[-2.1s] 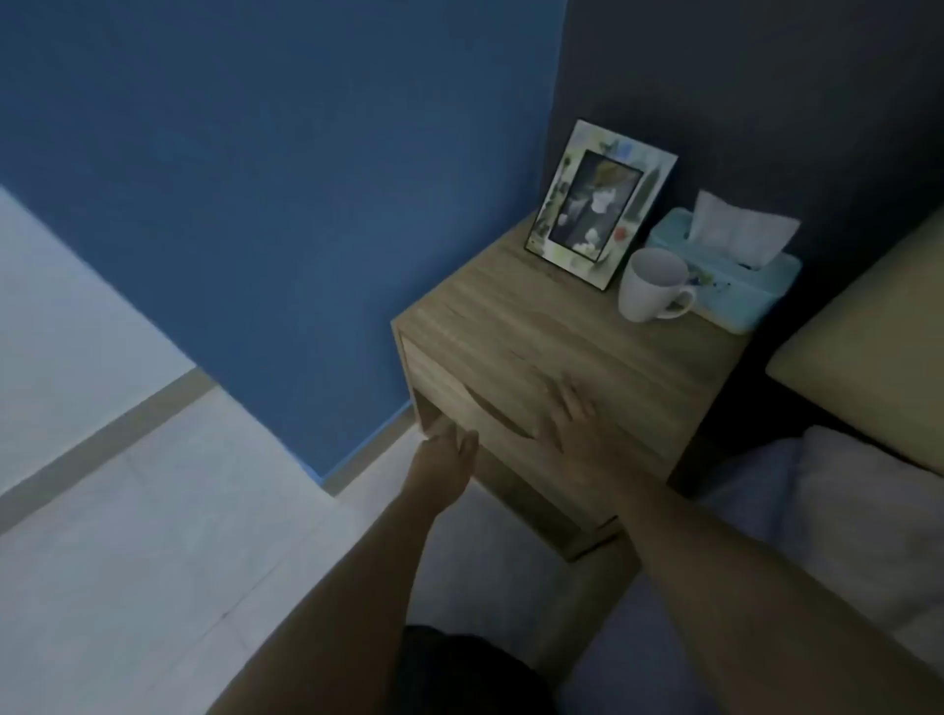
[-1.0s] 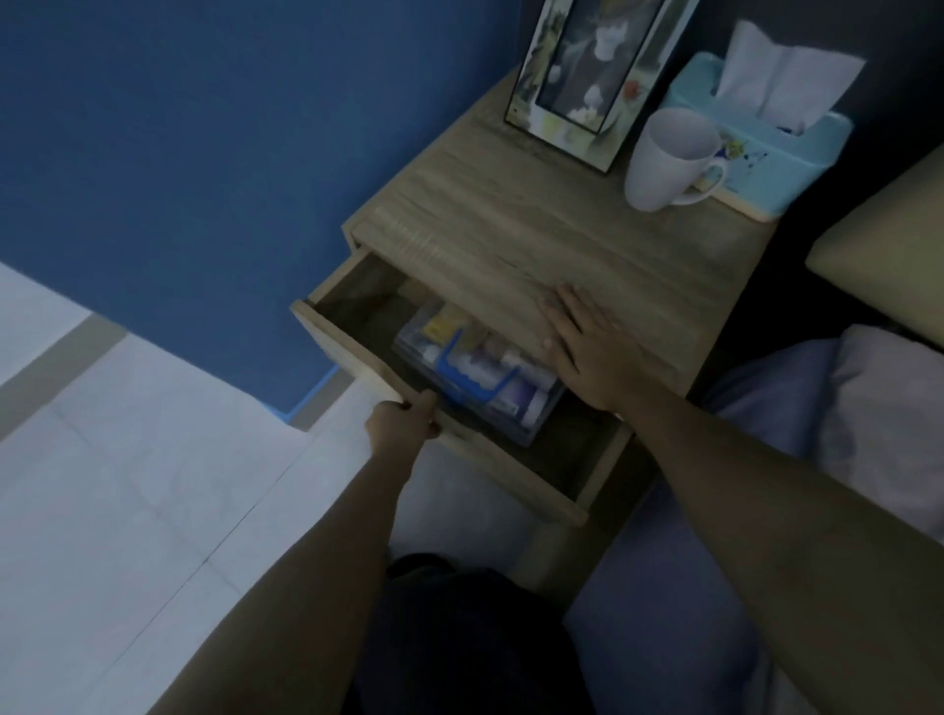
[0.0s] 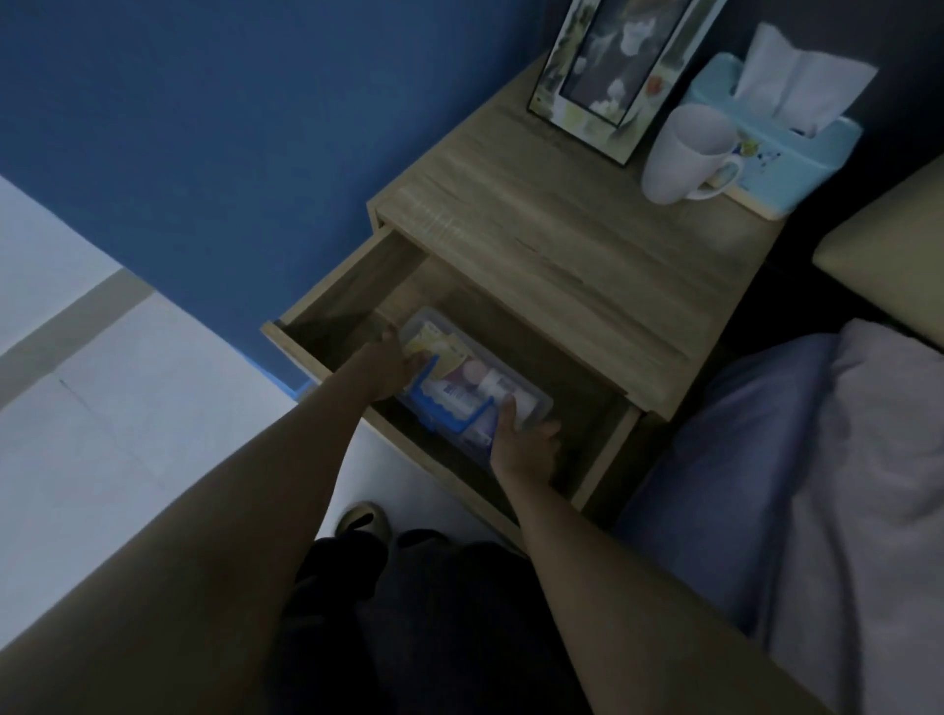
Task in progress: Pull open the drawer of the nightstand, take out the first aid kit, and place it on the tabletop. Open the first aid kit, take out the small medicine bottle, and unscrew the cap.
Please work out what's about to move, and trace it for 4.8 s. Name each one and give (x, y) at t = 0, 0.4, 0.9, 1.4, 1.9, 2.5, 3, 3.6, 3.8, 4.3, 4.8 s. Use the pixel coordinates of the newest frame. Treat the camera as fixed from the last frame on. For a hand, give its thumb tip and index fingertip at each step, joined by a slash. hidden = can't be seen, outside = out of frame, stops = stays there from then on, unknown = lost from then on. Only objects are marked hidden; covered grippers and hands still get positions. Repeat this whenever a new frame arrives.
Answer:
clear first aid kit with blue handle: (466, 386) (458, 385) (473, 286) (530, 177) (527, 169) (521, 166) (522, 169) (536, 159) (537, 153) (533, 154) (544, 151)
left hand: (422, 350)/(402, 338) (412, 341)/(389, 334) (397, 219)/(348, 233) (459, 161)/(445, 169) (448, 159)/(419, 198) (524, 203)/(531, 228) (465, 239)/(438, 216) (445, 227)/(420, 167) (470, 199)/(436, 152) stops
right hand: (503, 399)/(542, 413) (498, 401)/(533, 411) (554, 276)/(567, 305) (598, 133)/(599, 181) (587, 134)/(610, 107) (567, 176)/(568, 133) (553, 194)/(566, 135) (590, 97)/(566, 53) (619, 28)/outside (591, 9)/outside (527, 146)/(509, 132)

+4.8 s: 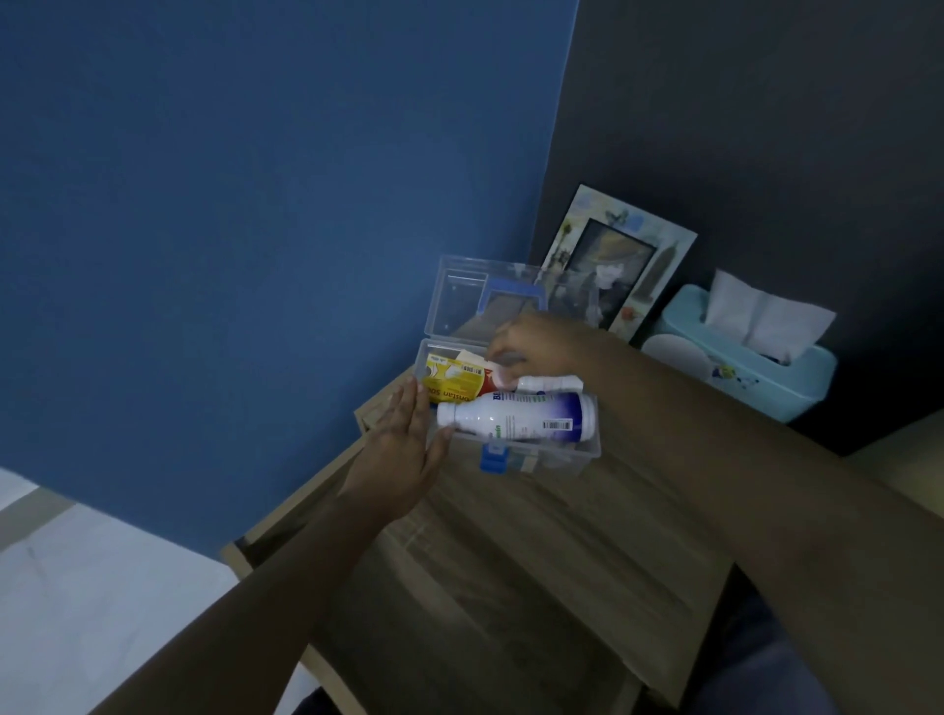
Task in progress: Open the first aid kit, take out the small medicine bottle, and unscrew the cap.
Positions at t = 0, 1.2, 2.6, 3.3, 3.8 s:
pink bottle cap: (503, 377) (513, 379) (631, 550) (650, 549) (654, 552)
small clear medicine bottle: hidden (518, 386) (642, 552) (663, 547) (673, 549)
left hand: (447, 427)/(419, 378) (472, 417)/(463, 363) (643, 560)/(613, 515) (654, 528)/(612, 514) (645, 523)/(633, 492)
right hand: (506, 375)/(490, 358) (516, 366)/(513, 369) (613, 583)/(601, 495) (643, 552)/(641, 455) (650, 570)/(643, 467)

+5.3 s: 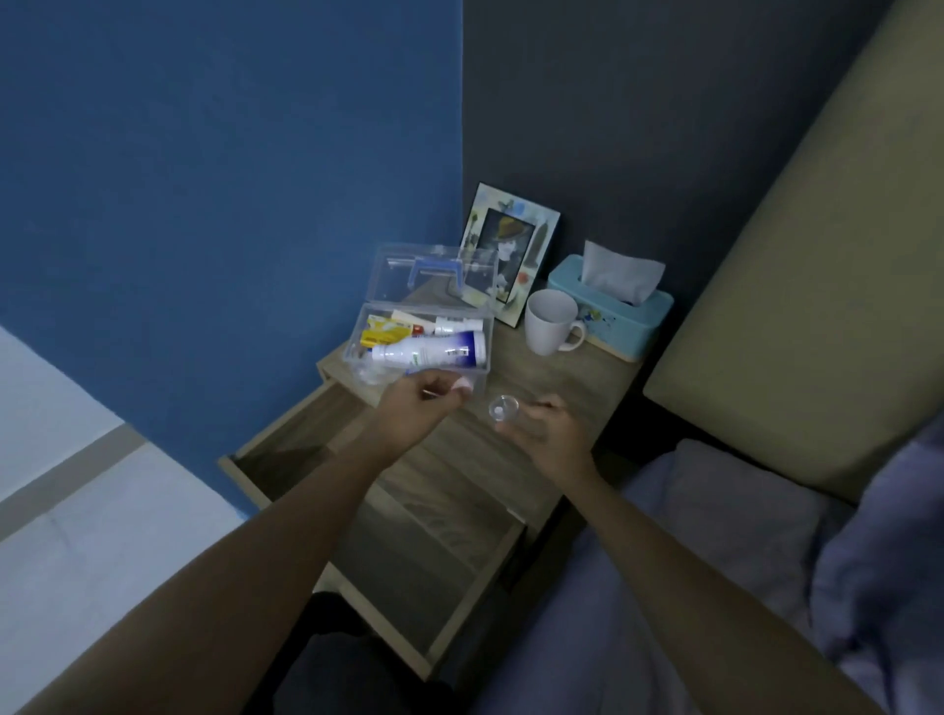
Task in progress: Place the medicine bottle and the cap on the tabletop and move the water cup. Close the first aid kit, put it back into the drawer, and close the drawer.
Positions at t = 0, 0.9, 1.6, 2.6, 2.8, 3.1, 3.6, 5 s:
pink bottle cap: (462, 388) (486, 431) stops
small clear medicine bottle: (503, 408) (514, 434) stops
white mug: (550, 321) (550, 321) (550, 321) (540, 323) (539, 346) (532, 370) (522, 367) (522, 367)
left hand: (467, 386)/(464, 387) (489, 436)/(483, 419) (463, 434)/(454, 413) (468, 429)/(449, 437) (467, 428)/(447, 438) (469, 427)/(448, 431) (448, 426)/(436, 399) (345, 329)/(356, 338)
right hand: (496, 429)/(508, 412) (506, 449)/(523, 427) (571, 371)/(568, 377) (580, 314)/(561, 321) (581, 342)/(564, 343) (574, 373)/(556, 376) (587, 380)/(568, 384) (499, 225)/(492, 252)

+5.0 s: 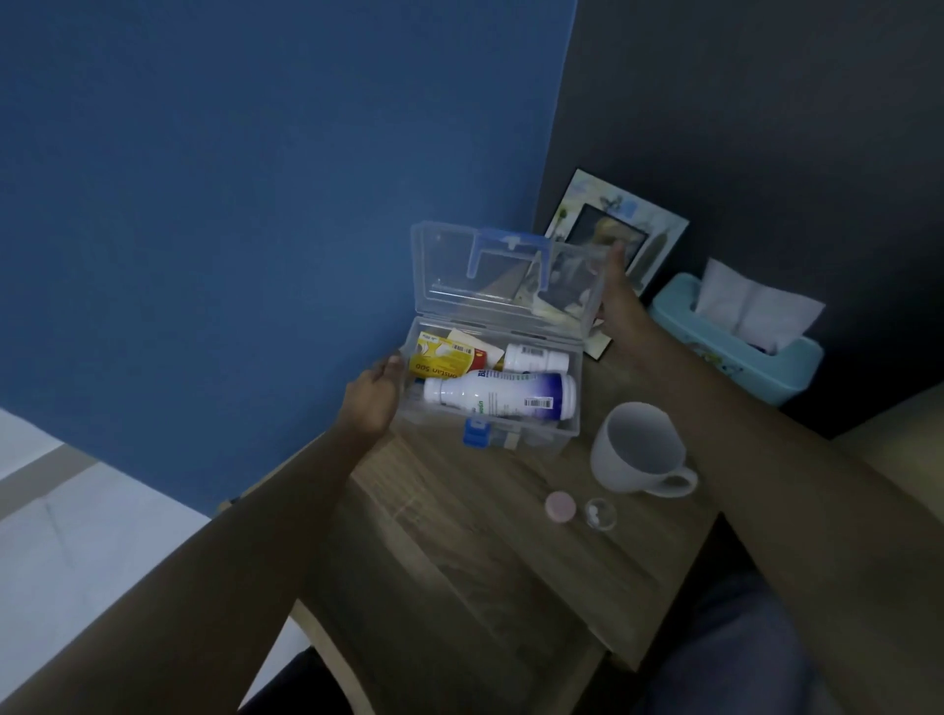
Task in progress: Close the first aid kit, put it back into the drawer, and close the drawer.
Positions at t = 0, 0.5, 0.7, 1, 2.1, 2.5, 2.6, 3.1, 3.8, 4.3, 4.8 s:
left hand: (392, 353)/(402, 360) (376, 330)/(417, 355) (405, 345)/(423, 364) (410, 354)/(417, 366) (464, 445)/(473, 440) (471, 437)/(482, 453) (472, 428)/(482, 445) (473, 429)/(485, 447) (450, 437)/(450, 459) (437, 452)/(444, 445) (436, 345)/(411, 367)
right hand: (615, 234)/(587, 265) (551, 375)/(561, 338) (545, 405)/(560, 362) (514, 403)/(509, 349) (498, 408)/(498, 356) (496, 402)/(499, 354) (496, 400)/(499, 354) (482, 415)/(498, 356) (483, 413)/(498, 356) (485, 400)/(498, 352) (517, 338)/(572, 329)

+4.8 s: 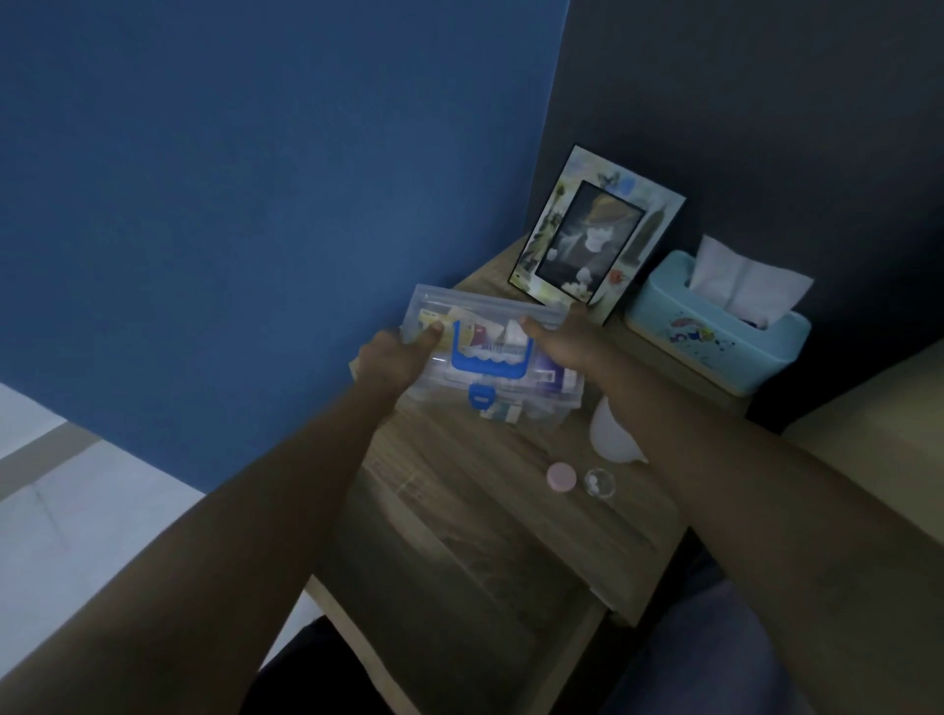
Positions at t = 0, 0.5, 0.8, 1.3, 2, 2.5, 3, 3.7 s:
wooden nightstand drawer: (440, 582) (440, 582) (440, 582) (440, 582) (440, 582) (440, 582) (417, 560) (444, 482)
clear first aid kit with blue handle: (490, 354) (433, 325) (402, 467) (415, 546) (419, 539) (411, 543) (410, 537) hidden
left hand: (439, 321)/(412, 345) (352, 282)/(338, 320) (308, 413)/(285, 440) (359, 511)/(355, 486) (371, 502)/(371, 488) (324, 475)/(305, 452) (289, 489)/(284, 505) (369, 387)/(383, 407)
right hand: (518, 314)/(570, 306) (472, 308)/(524, 293) (461, 485)/(506, 466) (434, 627)/(489, 574) (430, 589)/(481, 554) (435, 565)/(476, 539) (431, 526)/(470, 451) (429, 524)/(468, 454)

